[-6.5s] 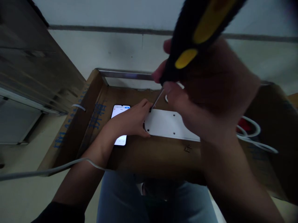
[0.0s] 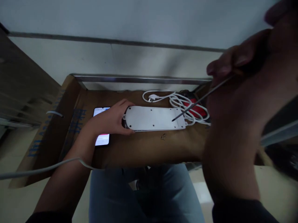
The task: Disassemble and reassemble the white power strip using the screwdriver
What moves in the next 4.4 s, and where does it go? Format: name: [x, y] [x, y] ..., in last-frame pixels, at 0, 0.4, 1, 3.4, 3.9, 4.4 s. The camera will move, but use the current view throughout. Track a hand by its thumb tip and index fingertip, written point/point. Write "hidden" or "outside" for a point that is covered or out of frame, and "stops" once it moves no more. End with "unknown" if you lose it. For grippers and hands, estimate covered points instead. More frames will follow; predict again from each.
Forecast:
black and yellow screwdriver: [235, 72] [202, 111] [182, 116] [247, 38] [208, 70] [185, 88]
white power strip back cover: [155, 118] [165, 121] [158, 119] [158, 106] [145, 104] [143, 106]
left hand: [134, 131]/[136, 109] [135, 128]/[141, 104] [133, 127]/[136, 106] [136, 98]/[136, 100] [135, 99]/[136, 101] [132, 100]/[135, 99]
right hand: [277, 26]/[265, 27] [185, 123]/[188, 110] [175, 130]/[170, 106] [251, 4]/[229, 39] unknown

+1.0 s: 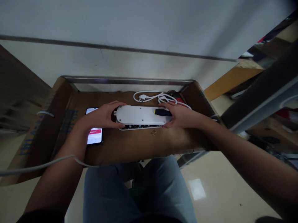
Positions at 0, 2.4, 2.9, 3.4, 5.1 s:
black and yellow screwdriver: [169, 113] [207, 49] [184, 73] [168, 89] hidden
white power strip back cover: [143, 115] [142, 103] [132, 101] [130, 103] [125, 107]
left hand: [125, 125]/[127, 106] [126, 98]/[127, 101] [125, 100]/[127, 101] [123, 100]/[126, 99] [120, 101]/[125, 98]
right hand: [164, 126]/[158, 106] [205, 26]/[196, 49] unknown

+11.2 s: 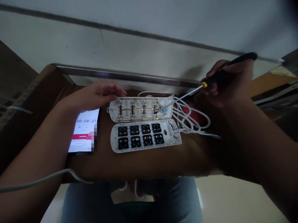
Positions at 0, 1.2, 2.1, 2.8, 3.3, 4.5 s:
black and yellow screwdriver: [209, 82] [263, 57] [181, 106] [183, 123] [185, 138] [191, 128]
white power strip back cover: [141, 108] [144, 110] [140, 117] [144, 121] [147, 126] [155, 136]
white power strip body with black sockets and cord: [146, 136] [146, 136] [146, 136] [146, 136] [146, 136] [152, 147]
left hand: [120, 99]/[125, 97] [124, 102]/[126, 97] [122, 122]/[129, 109] [130, 135]/[139, 118] [135, 148]/[138, 119] [135, 164]/[132, 136]
right hand: [221, 67]/[214, 75] [248, 39]/[257, 50] [172, 115]/[175, 107] [184, 124]/[178, 121] [189, 135]/[180, 132] [184, 148]/[165, 118]

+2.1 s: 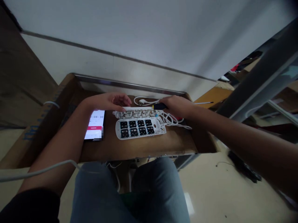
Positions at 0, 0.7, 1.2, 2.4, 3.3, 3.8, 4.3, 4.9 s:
black and yellow screwdriver: [165, 106] [167, 117] [168, 127] [171, 120] [168, 122] [165, 124] stops
white power strip back cover: [138, 113] [141, 116] [143, 120] [149, 126] [146, 126] stops
white power strip body with black sockets and cord: [141, 128] [141, 128] [141, 128] [146, 135] [144, 135] stops
left hand: [128, 113]/[131, 107] [132, 124]/[137, 115] [135, 133]/[136, 115] [136, 144]/[133, 125] [135, 141]/[132, 124] [138, 142]/[135, 124] [136, 141]/[136, 120] [136, 139]/[136, 120]
right hand: [159, 112]/[161, 107] [167, 117]/[164, 116] [171, 125]/[166, 124] [168, 133]/[155, 114] [166, 133]/[154, 115] [165, 134]/[153, 116] [165, 135]/[153, 116] [163, 134]/[152, 114]

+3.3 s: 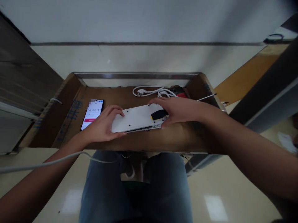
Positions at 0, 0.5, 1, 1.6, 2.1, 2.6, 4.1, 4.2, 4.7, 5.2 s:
white power strip back cover: [139, 118] [142, 118] [142, 118] [141, 117] [141, 118] [140, 117] [140, 117] [141, 117] [140, 117] [141, 109]
white power strip body with black sockets and cord: [140, 128] [143, 127] [143, 128] [142, 128] [141, 129] [141, 128] [141, 128] [141, 128] [141, 128] [143, 119]
left hand: [126, 134]/[123, 117] [129, 134]/[128, 116] [128, 134]/[130, 113] [127, 132]/[129, 112] [127, 133]/[128, 113] [127, 132]/[129, 109] [131, 132]/[130, 110] [132, 132]/[130, 110] [131, 129]/[131, 110] [130, 121]/[130, 104]
right hand: [162, 126]/[149, 106] [164, 127]/[150, 108] [164, 128]/[151, 107] [162, 127]/[151, 105] [160, 128]/[150, 105] [160, 128]/[153, 107] [159, 129]/[151, 109] [159, 129]/[151, 108] [156, 121]/[152, 100] [158, 118]/[154, 106]

